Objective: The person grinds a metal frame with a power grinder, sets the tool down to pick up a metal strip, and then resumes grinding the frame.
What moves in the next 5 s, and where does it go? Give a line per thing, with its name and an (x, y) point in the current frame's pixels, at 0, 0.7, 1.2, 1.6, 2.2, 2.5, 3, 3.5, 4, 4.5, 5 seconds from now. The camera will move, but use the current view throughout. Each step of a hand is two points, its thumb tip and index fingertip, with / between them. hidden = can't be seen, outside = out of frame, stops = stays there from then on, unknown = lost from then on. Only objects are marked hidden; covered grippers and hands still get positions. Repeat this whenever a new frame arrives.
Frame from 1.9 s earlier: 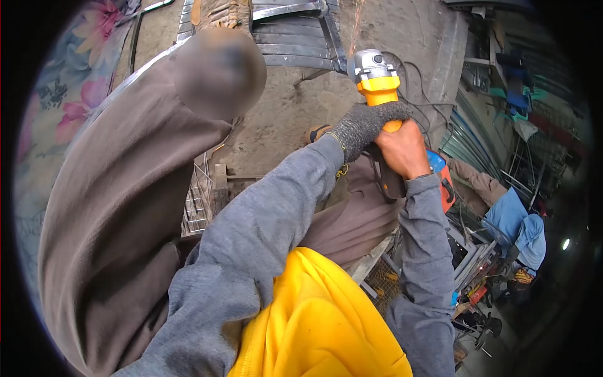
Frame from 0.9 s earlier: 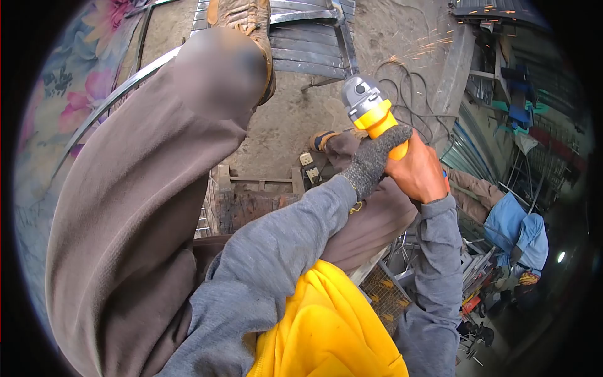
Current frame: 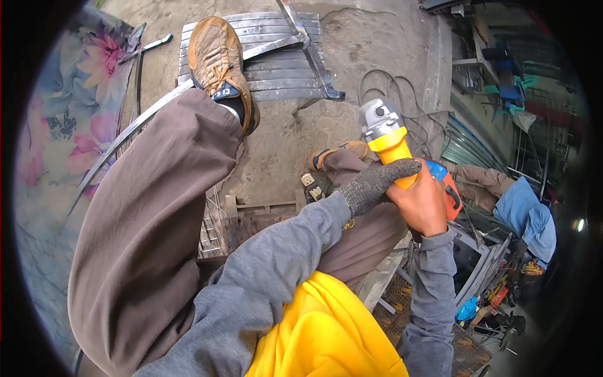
yellow angle grinder: (394, 154) (417, 157) (410, 155) (404, 140) (366, 113) (359, 105) (357, 93) (356, 94) (354, 93) (359, 98) (350, 107)
T-shaped metal frame with long curved strip: (257, 51) (257, 51) (253, 54) (257, 71) stops
left hand: (412, 164)/(416, 165) (385, 147)/(374, 121) (170, 114)/(168, 92) (177, 106)/(166, 91) (178, 70)/(164, 56) (346, 119)/(320, 107) (379, 106)/(355, 118) (383, 99)/(376, 102) (377, 106)/(371, 99) (382, 108)/(365, 106) (374, 113)/(359, 113)
right hand: (391, 182)/(408, 166) (405, 175)/(406, 166) (396, 173)/(396, 166) (390, 160)/(393, 154) (354, 128)/(366, 124) (348, 121)/(363, 114) (351, 113)/(361, 108) (355, 117)/(361, 112) (361, 122)/(360, 122) (355, 130)/(359, 126) (348, 141)/(348, 132)

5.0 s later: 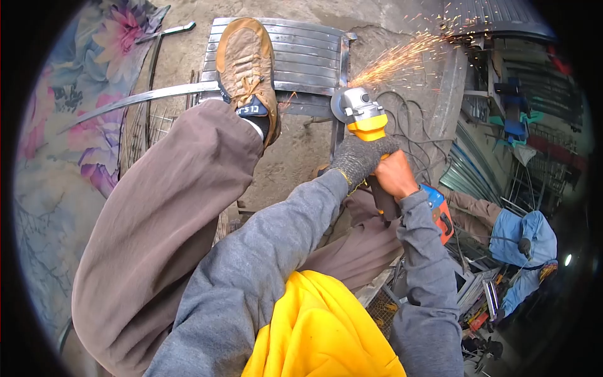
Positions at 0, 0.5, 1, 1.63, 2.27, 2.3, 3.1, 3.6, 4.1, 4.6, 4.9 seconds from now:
yellow angle grinder: (371, 136) (376, 133) (375, 129) (374, 127) stops
left hand: (395, 147)/(378, 142) (399, 144)/(379, 138) (394, 142)/(374, 135) (389, 136)/(369, 130) (396, 134)/(375, 129) (397, 135)/(376, 130) (392, 137)/(377, 131) (393, 142)/(372, 136) (395, 141)/(375, 136) (393, 143)/(373, 138) (398, 138)/(378, 136)
right hand: (365, 168)/(365, 159) (371, 164)/(367, 155) (370, 159)/(367, 151) (370, 154)/(366, 145) (366, 147)/(362, 140) (366, 148)/(363, 141) (366, 148)/(363, 142) (366, 158)/(361, 155) (365, 151)/(362, 145) stops

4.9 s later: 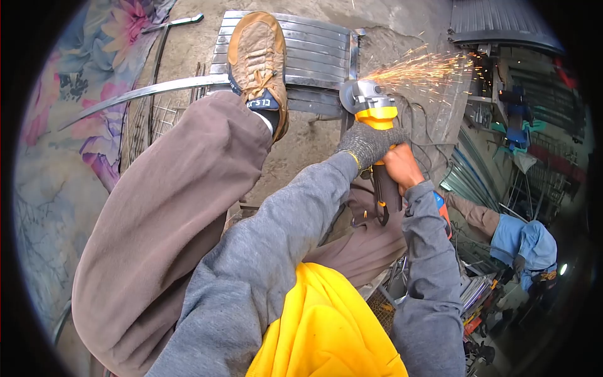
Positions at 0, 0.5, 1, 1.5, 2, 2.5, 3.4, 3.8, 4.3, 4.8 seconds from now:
yellow angle grinder: (379, 125) (379, 131) (388, 116) (388, 111) (388, 107) (386, 110) (384, 109) (383, 104) (382, 105) (388, 111)
left hand: (405, 138)/(385, 135) (406, 144)/(389, 139) (409, 128)/(402, 125) (405, 125)/(406, 122) (405, 123)/(407, 117) (401, 123)/(402, 117) (402, 123)/(402, 119) (405, 119)/(394, 113) (406, 119)/(396, 112) (407, 126)/(400, 119)
right hand: (374, 151)/(369, 149) (374, 156)/(370, 151) (390, 148)/(391, 147) (387, 133)/(388, 132) (386, 130)/(389, 130) (385, 131)/(391, 131) (382, 129)/(389, 128) (380, 125)/(386, 123) (378, 128)/(384, 126) (382, 130)/(387, 128)

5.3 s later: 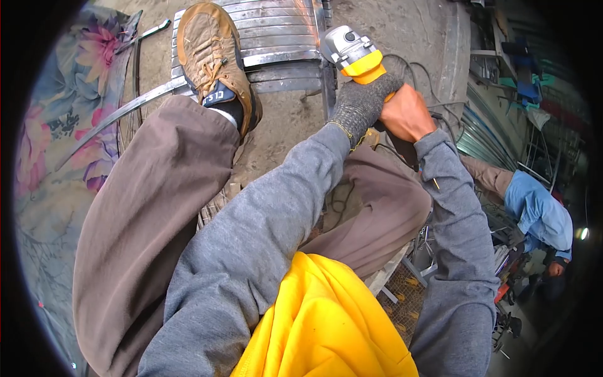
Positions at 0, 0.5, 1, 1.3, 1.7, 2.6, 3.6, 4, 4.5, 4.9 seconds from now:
yellow angle grinder: (369, 75) (366, 74) (371, 72) (367, 71) (367, 70) (368, 70) (370, 69) (365, 64) (363, 60) (363, 65)
left hand: (399, 90)/(394, 82) (393, 88)/(384, 79) (391, 88)/(393, 81) (389, 89)/(389, 78) (394, 85)/(391, 78) (393, 93)/(384, 80) (396, 81)/(388, 77) (391, 79)/(384, 73) (390, 72)/(379, 70) (393, 71)/(380, 71)
right hand: (369, 101)/(376, 94) (365, 101)/(378, 95) (368, 100)/(377, 94) (368, 98)/(377, 93) (367, 98)/(377, 94) (363, 98)/(376, 94) (364, 94)/(375, 90) (361, 90)/(375, 87) stops

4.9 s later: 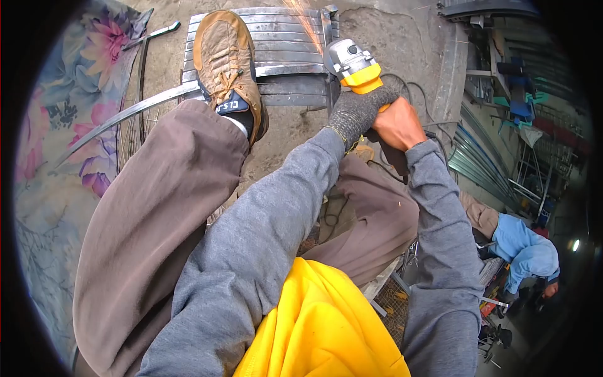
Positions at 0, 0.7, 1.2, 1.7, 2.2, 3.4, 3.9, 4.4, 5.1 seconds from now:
yellow angle grinder: (367, 87) (367, 85) (368, 87) (368, 91) (367, 89) (370, 94) (393, 127) (404, 146) (405, 152)
T-shaped metal frame with long curved strip: (271, 70) (271, 70) (271, 70) (271, 70) (271, 70) (271, 70) (271, 70) (264, 68) (259, 88)
left hand: (395, 94)/(383, 93) (391, 97)/(382, 97) (392, 103)/(388, 95) (390, 103)/(384, 91) (386, 100)/(389, 95) (395, 100)/(383, 99) (336, 4)/(304, 2) (169, 107)/(175, 91) (170, 80)/(178, 72)
right hand: (362, 109)/(374, 105) (361, 110)/(373, 107) (362, 112)/(375, 109) (362, 115)/(372, 109) (362, 114)/(374, 110) (365, 119)/(376, 116) (379, 142)/(385, 137) (388, 160)/(388, 152) (389, 166)/(391, 160)

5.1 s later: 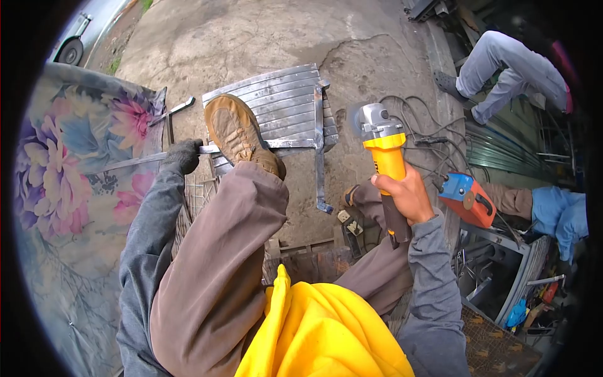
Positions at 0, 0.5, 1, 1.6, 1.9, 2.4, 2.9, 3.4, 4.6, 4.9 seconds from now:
T-shaped metal frame with long curved strip: (273, 144) (276, 145) (307, 152) stops
left hand: (199, 150)/(204, 143) (189, 155)/(195, 147) (297, 100)/(292, 87) unknown
right hand: (378, 178)/(382, 173) (371, 177)/(374, 171) (385, 171)/(382, 169) (391, 174)/(387, 170) (391, 177)/(388, 171) (383, 173)/(380, 168) (382, 169)/(379, 165) (380, 169)/(377, 165) (382, 173)/(378, 166) (387, 171)/(381, 166)

